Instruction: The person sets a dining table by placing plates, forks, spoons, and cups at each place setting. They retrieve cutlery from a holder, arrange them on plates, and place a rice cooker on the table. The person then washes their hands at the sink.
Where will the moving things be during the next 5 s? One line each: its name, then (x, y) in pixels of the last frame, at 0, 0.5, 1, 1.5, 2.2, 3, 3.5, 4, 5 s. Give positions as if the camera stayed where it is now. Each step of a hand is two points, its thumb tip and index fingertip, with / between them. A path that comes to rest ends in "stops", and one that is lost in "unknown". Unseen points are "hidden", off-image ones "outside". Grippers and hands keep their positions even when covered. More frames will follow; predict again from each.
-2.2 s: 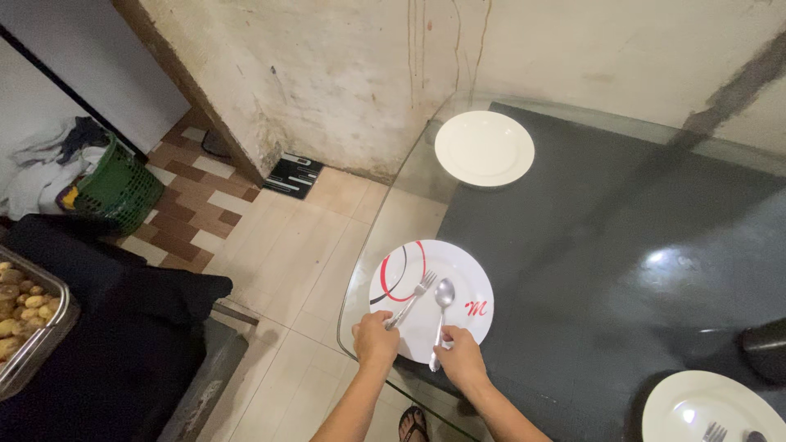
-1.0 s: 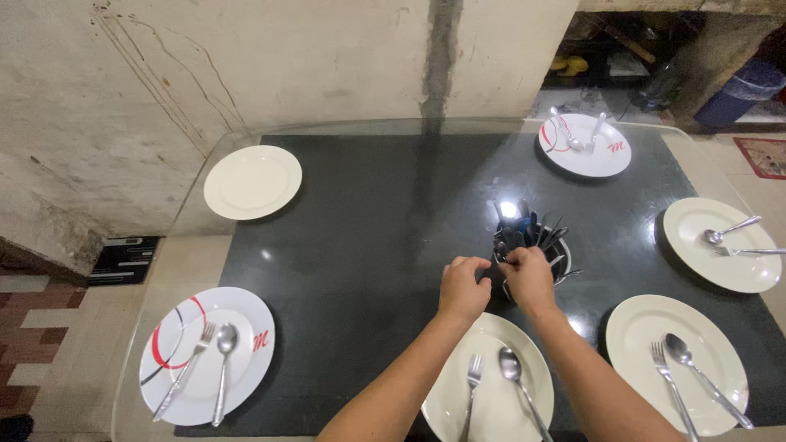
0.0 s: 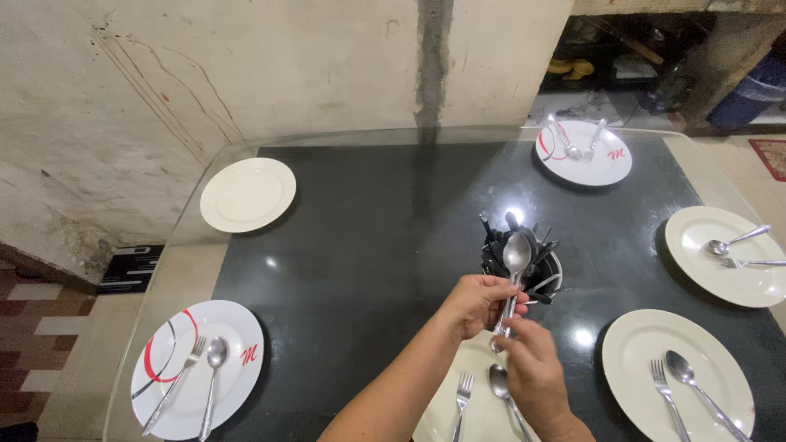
silver spoon: (511, 285) (504, 285) (495, 276) (489, 251) (483, 257) (479, 259) (477, 265) (471, 261) (273, 270)
silver fork: hidden hidden hidden hidden hidden hidden (535, 250) (471, 280) (276, 277)
left hand: (513, 286)/(517, 291) (501, 283)/(502, 287) (497, 276)/(500, 285) (487, 252)/(491, 254) (483, 256)/(487, 257) (480, 260)/(485, 258) (481, 260)/(486, 259) (470, 252)/(479, 263) (258, 291)/(272, 288)
right hand: (512, 350)/(502, 337) (517, 309)/(529, 292) (548, 239)/(552, 217) (536, 279)/(531, 270) (579, 230)/(569, 226) (531, 251)/(519, 244) (538, 232)/(541, 226) (486, 297)/(484, 290) (302, 244)/(300, 244)

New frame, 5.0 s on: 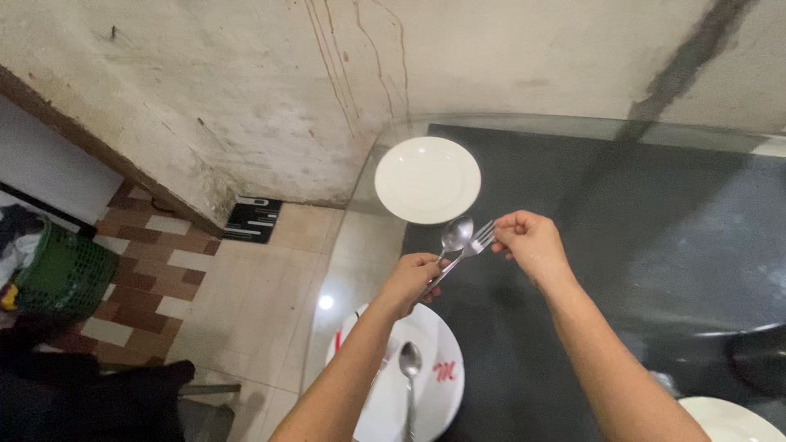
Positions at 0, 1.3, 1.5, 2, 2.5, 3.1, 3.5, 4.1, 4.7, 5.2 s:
silver spoon: (447, 248) (387, 196) (387, 199) (394, 198) (400, 170) (400, 170) (400, 170) (400, 170) hidden hidden
silver fork: (459, 258) (394, 210) (387, 219) (384, 223) (398, 198) (398, 198) (398, 198) (398, 198) hidden hidden
metal cutlery holder with utensils: (759, 356) (759, 356) (759, 356) (759, 356) (759, 356) (759, 356) outside outside outside outside
left hand: (441, 269)/(451, 268) (367, 200)/(378, 195) (367, 195)/(380, 195) (374, 193)/(385, 194) (445, 218)/(452, 206) (659, 382)/(665, 360) (700, 361)/(689, 334) outside/(772, 323) outside outside
right hand: (499, 230)/(495, 229) (428, 214)/(429, 212) (421, 219)/(421, 216) (420, 214)/(426, 213) (581, 271)/(577, 273) outside outside/(769, 353) outside outside outside

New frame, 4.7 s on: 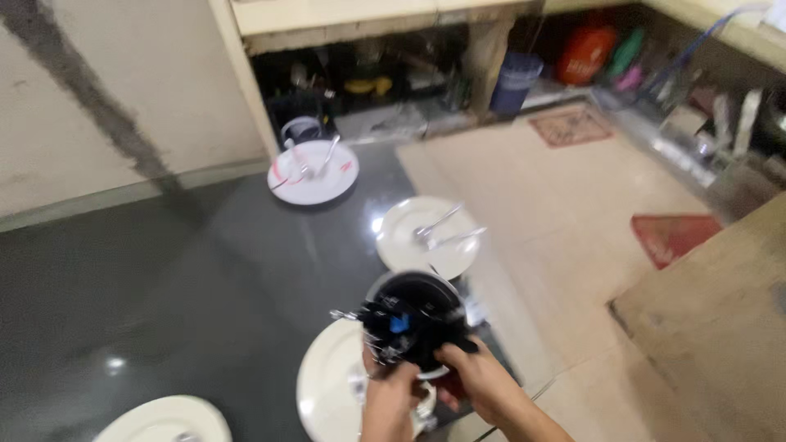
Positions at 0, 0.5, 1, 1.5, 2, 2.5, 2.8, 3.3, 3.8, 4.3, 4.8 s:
metal cutlery holder with utensils: (415, 323) (549, 266) (550, 213) (491, 135) (448, 87) (403, 28) (356, 1) outside outside outside outside
left hand: (414, 362)/(385, 330) (553, 291)/(517, 251) (534, 210)/(506, 205) (501, 143)/(460, 143) (457, 83)/(424, 83) (414, 15)/(388, 15) outside outside outside outside outside
right hand: (443, 350)/(435, 362) (561, 293)/(551, 298) (553, 218)/(546, 224) (511, 149)/(505, 157) (464, 102)/(460, 110) (418, 36)/(418, 45) outside/(374, 5) outside outside outside outside

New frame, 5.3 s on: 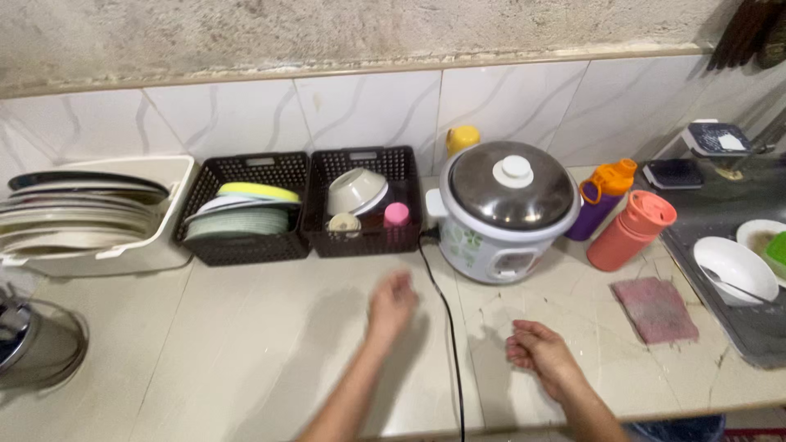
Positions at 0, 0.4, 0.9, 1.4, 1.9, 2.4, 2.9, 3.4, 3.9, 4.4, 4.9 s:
pink plastic cup: (395, 221) (400, 222) (316, 214) (321, 290) (311, 346) outside hidden hidden hidden hidden hidden
beige patterned mug: (344, 227) (344, 227) (344, 227) (348, 229) (367, 222) outside hidden hidden hidden hidden hidden
left hand: (414, 296)/(406, 275) (405, 233)/(392, 214) (305, 221)/(304, 220) (310, 310)/(321, 303) (336, 352)/(307, 336) outside unknown
right hand: (520, 335)/(513, 326) (441, 307)/(437, 301) (374, 220)/(360, 205) (354, 232)/(337, 233) (368, 237)/(363, 205) outside/(235, 436) outside unknown

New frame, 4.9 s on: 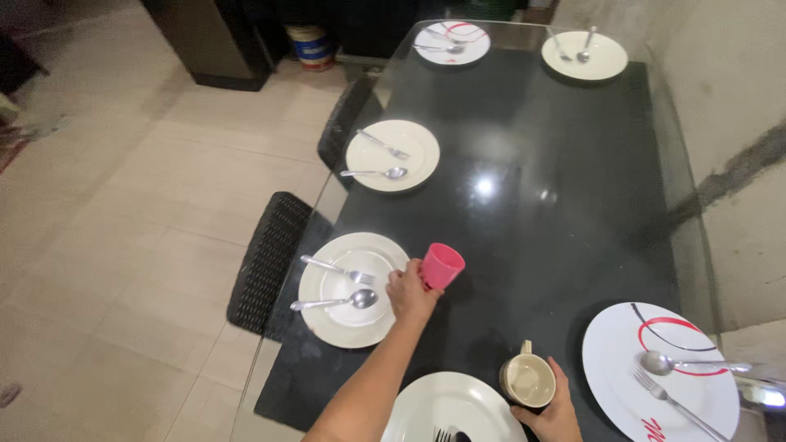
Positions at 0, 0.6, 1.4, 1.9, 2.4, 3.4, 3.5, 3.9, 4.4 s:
pink plastic cup: (440, 266) (432, 253) (430, 229) stops
beige patterned mug: (527, 379) (515, 375) (507, 334) stops
left hand: (442, 293)/(420, 264) (434, 278)/(414, 248) (532, 382)/(490, 329) outside outside unknown
right hand: (512, 408)/(551, 358) (496, 396)/(535, 358) outside/(651, 425) outside outside unknown

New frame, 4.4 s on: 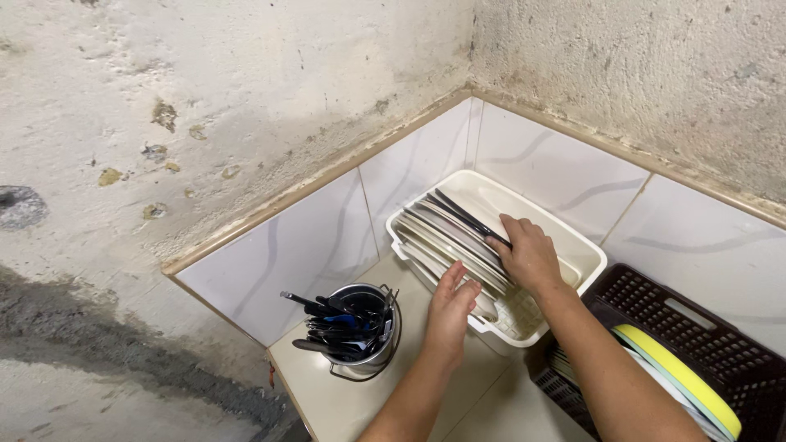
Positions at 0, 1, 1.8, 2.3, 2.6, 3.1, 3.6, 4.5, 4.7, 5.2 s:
blue-rimmed plate: (473, 220) (475, 216) (610, 183) (292, 396) outside outside hidden hidden outside outside
left hand: (473, 285)/(460, 264) (479, 297)/(466, 274) (478, 295)/(453, 269) outside outside unknown
right hand: (490, 241)/(504, 218) (499, 241)/(506, 215) (707, 215)/(694, 202) (395, 359)/(398, 340) outside outside outside outside outside outside

